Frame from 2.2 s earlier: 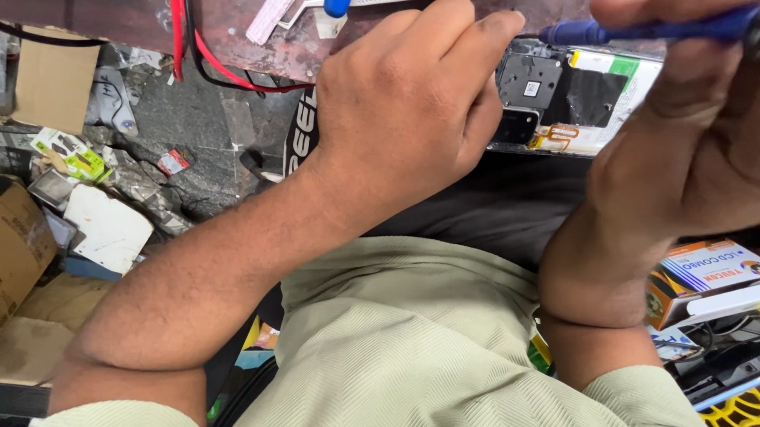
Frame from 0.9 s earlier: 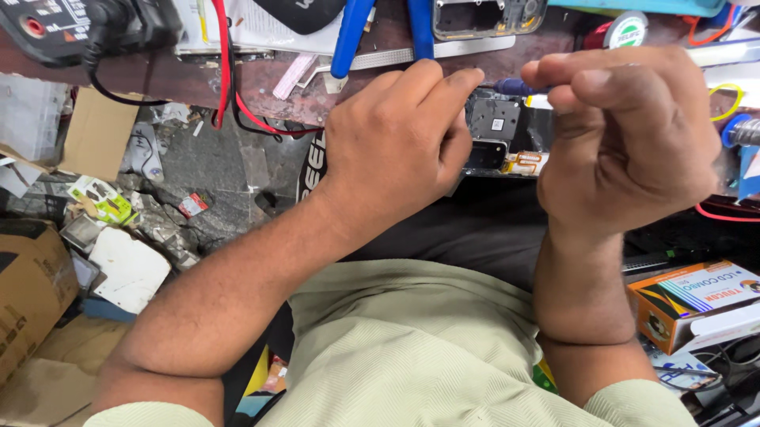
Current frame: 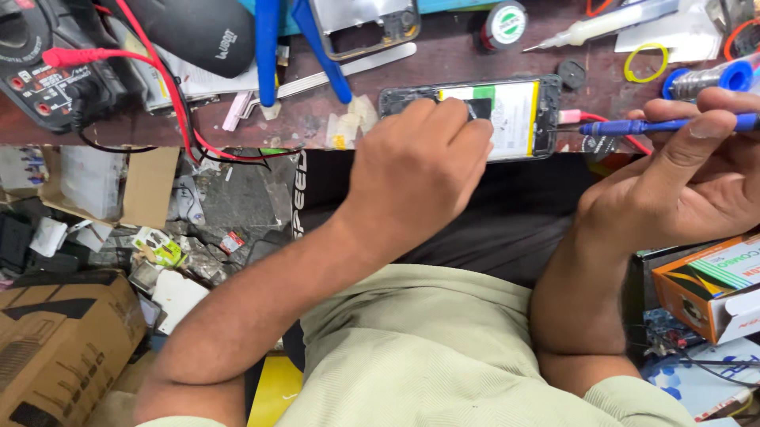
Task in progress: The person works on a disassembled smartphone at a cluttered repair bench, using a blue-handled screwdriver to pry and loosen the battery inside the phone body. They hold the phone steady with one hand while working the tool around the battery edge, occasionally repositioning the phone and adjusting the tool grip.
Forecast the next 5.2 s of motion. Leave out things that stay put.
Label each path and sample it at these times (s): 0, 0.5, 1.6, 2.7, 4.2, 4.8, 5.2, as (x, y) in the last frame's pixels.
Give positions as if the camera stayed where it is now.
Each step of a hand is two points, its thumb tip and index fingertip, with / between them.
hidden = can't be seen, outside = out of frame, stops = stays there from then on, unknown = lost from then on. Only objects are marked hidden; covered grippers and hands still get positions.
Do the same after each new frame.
blue-handled screwdriver: (659, 126) (683, 147) (552, 184) (521, 170) (493, 127) (492, 130) (485, 134)
opened smartphone with exposed battery: (481, 119) (499, 121) (477, 120) (462, 113) stops
left hand: (482, 144)/(473, 140) (485, 135)/(474, 138) (377, 160)/(367, 154) (392, 135)/(391, 126) (380, 137)/(384, 125) stops
right hand: (725, 112)/(721, 106) (748, 139)/(736, 131) (583, 185)/(663, 165) (550, 174)/(627, 154) (525, 135)/(580, 105) (527, 139)/(578, 108) (512, 144)/(566, 111)

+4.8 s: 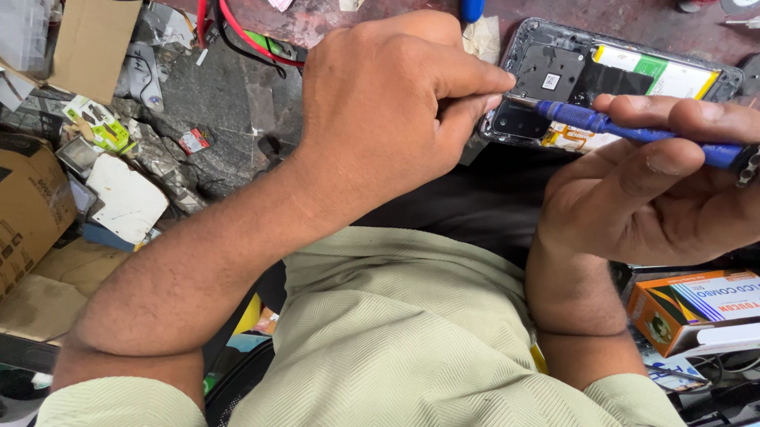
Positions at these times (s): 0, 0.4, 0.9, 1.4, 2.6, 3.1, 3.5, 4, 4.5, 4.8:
blue-handled screwdriver: (629, 129) (626, 135) (634, 132) (623, 131) (603, 120) (589, 124) (582, 118) outside (753, 116) (746, 103)
opened smartphone with exposed battery: (609, 93) (610, 94) (609, 93) (607, 93) (589, 91) (589, 91) (587, 94) (618, 111) (598, 108) (597, 105)
left hand: (489, 98)/(503, 81) (484, 97)/(503, 81) (490, 94)/(505, 80) (490, 96)/(501, 83) (480, 139)/(505, 62) (479, 137)/(504, 63) (473, 138)/(506, 69) (472, 145)/(507, 74) (474, 144)/(510, 71) (471, 143)/(505, 76)
right hand: (683, 159)/outside (670, 163)/outside (687, 165)/(742, 148) (673, 159)/(742, 140) (604, 160)/(669, 109) (598, 160)/(650, 123) (601, 126)/(669, 119) outside (659, 157)/(672, 128) (666, 150)/(677, 128)

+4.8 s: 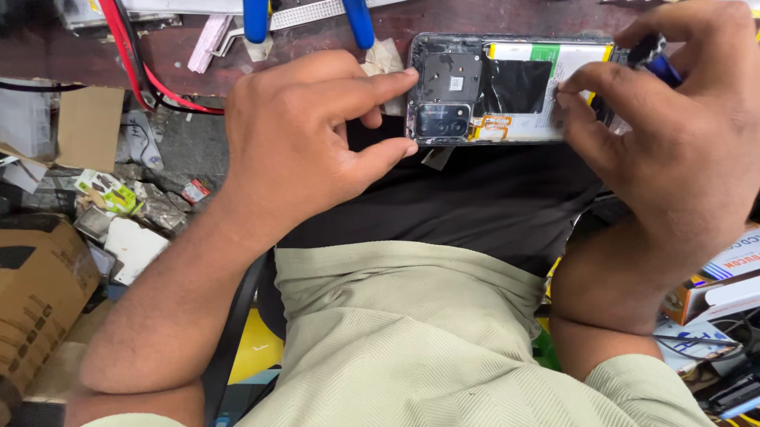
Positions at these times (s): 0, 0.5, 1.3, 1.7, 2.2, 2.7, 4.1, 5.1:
blue-handled screwdriver: (655, 62) (634, 49) (596, 26) (530, 20) (524, 11) outside (513, 75) (509, 76)
opened smartphone with exposed battery: (517, 90) (514, 84) (494, 77) (484, 76) (474, 73) (483, 78) (469, 81) (478, 76)
left hand: (403, 148)/(411, 82) (404, 147)/(412, 77) (407, 135)/(448, 93) (408, 130)/(436, 99) (404, 131)/(438, 98) (413, 149)/(401, 78) (402, 103)/(400, 78) (403, 105)/(404, 74)
right hand: (599, 119)/(599, 96) (605, 101)/(631, 90) (531, 98)/(524, 69) (482, 95)/(468, 68) (469, 93)/(451, 59) (507, 109)/(535, 52) (511, 78)/(606, 31) (512, 105)/(567, 72)

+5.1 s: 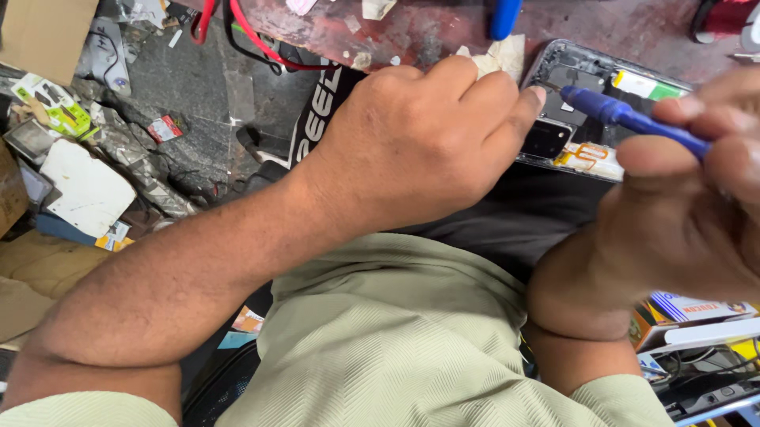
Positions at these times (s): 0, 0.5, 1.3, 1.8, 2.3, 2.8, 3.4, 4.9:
blue-handled screwdriver: (647, 126) (636, 131) (692, 198) (687, 203) (681, 191) (650, 213) (579, 213) (569, 222)
opened smartphone with exposed battery: (612, 116) (618, 116) (625, 135) (637, 133) (638, 132) (635, 126) (624, 124) (626, 121)
left hand: (508, 122)/(521, 89) (505, 130)/(526, 91) (482, 170)/(535, 107) (506, 170)/(543, 120) (520, 129)/(561, 108) (521, 134)/(559, 109) (512, 136)/(536, 107) (502, 126)/(505, 118)
right hand: (641, 157)/(720, 141) (655, 153)/(678, 161) (647, 158)/(665, 159) (650, 171)/(659, 157) (642, 162)/(663, 165) (604, 171)/(628, 173) (549, 167)/(575, 174) (563, 160)/(569, 163)

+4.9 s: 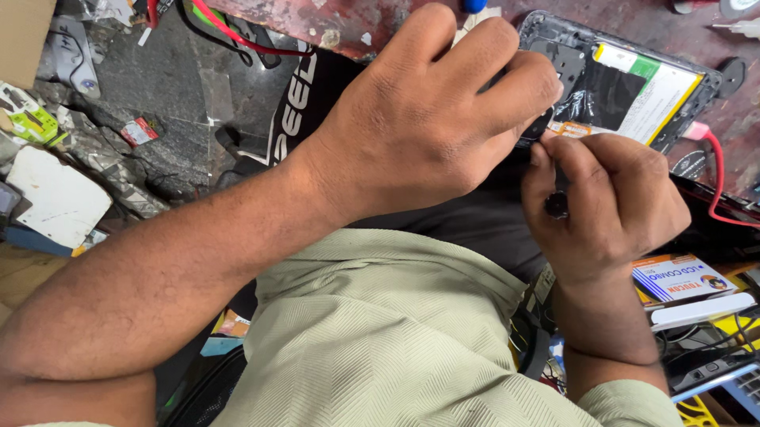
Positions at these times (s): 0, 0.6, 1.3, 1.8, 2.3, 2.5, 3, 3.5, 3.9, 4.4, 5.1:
blue-handled screwdriver: (557, 204) (569, 197) (551, 210) (665, 204) (631, 219) (629, 217) (638, 204) (621, 207) (598, 203) (590, 201) (698, 243)
opened smartphone with exposed battery: (612, 95) (610, 92) (604, 97) (603, 98) (604, 96) (605, 95) (603, 95) (602, 95) (598, 96) (596, 98) (610, 106)
left hand: (485, 104)/(487, 96) (486, 109)/(485, 92) (494, 107)/(507, 81) (480, 150)/(504, 133) (492, 138)/(502, 129) (491, 137)/(498, 129) (489, 140)/(502, 130) (494, 144)/(505, 131) (500, 148)/(510, 137) (492, 160)/(525, 140) (583, 122)/(570, 109)
right hand: (549, 141)/(555, 143) (541, 142)/(559, 141) (521, 154)/(547, 145) (749, 226)/(753, 216) (652, 251)/(747, 279) (642, 245)/(742, 272) (631, 225)/(730, 244) (588, 242)/(665, 257) (561, 226)/(609, 254) (544, 223)/(585, 250) (696, 263)/outside

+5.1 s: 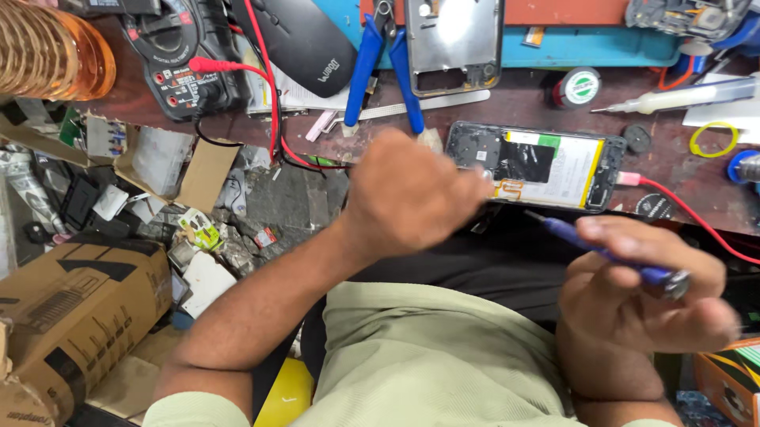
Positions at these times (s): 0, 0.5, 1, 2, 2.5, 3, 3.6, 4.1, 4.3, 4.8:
blue-handled screwdriver: (600, 249) (627, 257) (637, 258) (675, 259) (665, 254) (551, 236) (536, 227) (515, 192) (572, 207) (562, 317)
left hand: (487, 177)/(469, 170) (500, 23)/(490, 19) (472, 9)/(479, 10) (482, 172)/(479, 162) (479, 164)/(466, 155) (487, 198)/(490, 192) (488, 191)/(489, 185) (461, 164)/(463, 150) (462, 174)/(464, 160) (505, 277)/(510, 269)
right hand: (612, 267)/(704, 288) (640, 273)/(739, 296) (653, 271)/(741, 288) (712, 269)/outside (692, 263)/outside (503, 205)/(525, 199) (510, 184)/(517, 191) (480, 164)/(493, 161) (532, 176)/(539, 168) (521, 265)/(525, 264)

